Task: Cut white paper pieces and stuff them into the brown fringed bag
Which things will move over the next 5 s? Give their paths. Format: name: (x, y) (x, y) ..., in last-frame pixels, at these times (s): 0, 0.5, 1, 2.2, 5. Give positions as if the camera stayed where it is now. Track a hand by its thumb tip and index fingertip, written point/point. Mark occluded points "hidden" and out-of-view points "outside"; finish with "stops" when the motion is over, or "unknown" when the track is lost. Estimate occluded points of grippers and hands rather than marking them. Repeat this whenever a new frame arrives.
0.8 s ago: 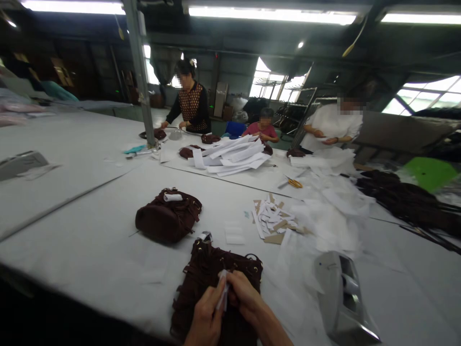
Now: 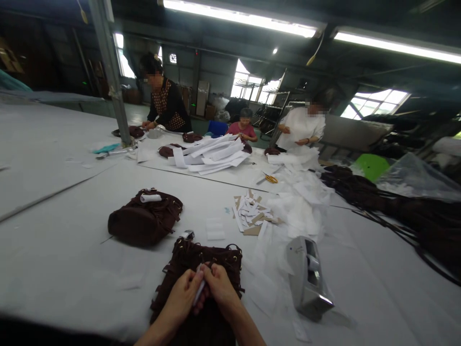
left hand: (203, 269)/(202, 284) (204, 289)/(205, 290) (205, 290)/(206, 291) (202, 288)/(200, 294) (203, 281)/(204, 287)
right hand: (201, 263)/(200, 278) (204, 274)/(200, 282) (204, 278)/(201, 284) (350, 306)/(340, 304) unknown

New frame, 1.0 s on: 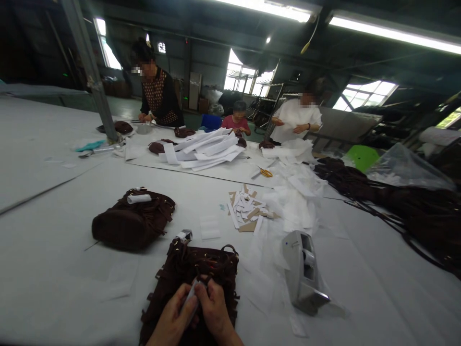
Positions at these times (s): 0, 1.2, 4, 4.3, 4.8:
left hand: (197, 297)/(199, 296) (195, 294)/(193, 298) (195, 287)/(197, 291) (193, 289)/(197, 291) (192, 291)/(199, 289)
right hand: (196, 283)/(194, 288) (346, 302)/(336, 299) unknown

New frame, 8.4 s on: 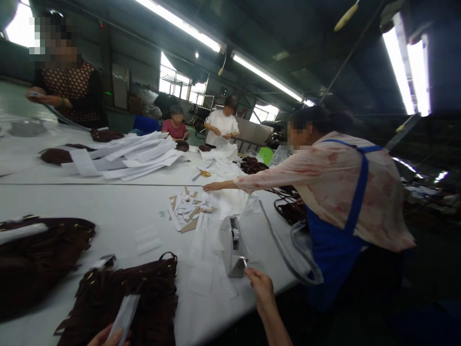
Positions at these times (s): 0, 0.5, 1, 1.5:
right hand: (245, 266)/(244, 269) (246, 266)/(243, 271) (246, 271)/(244, 278) (172, 297)/(174, 307)

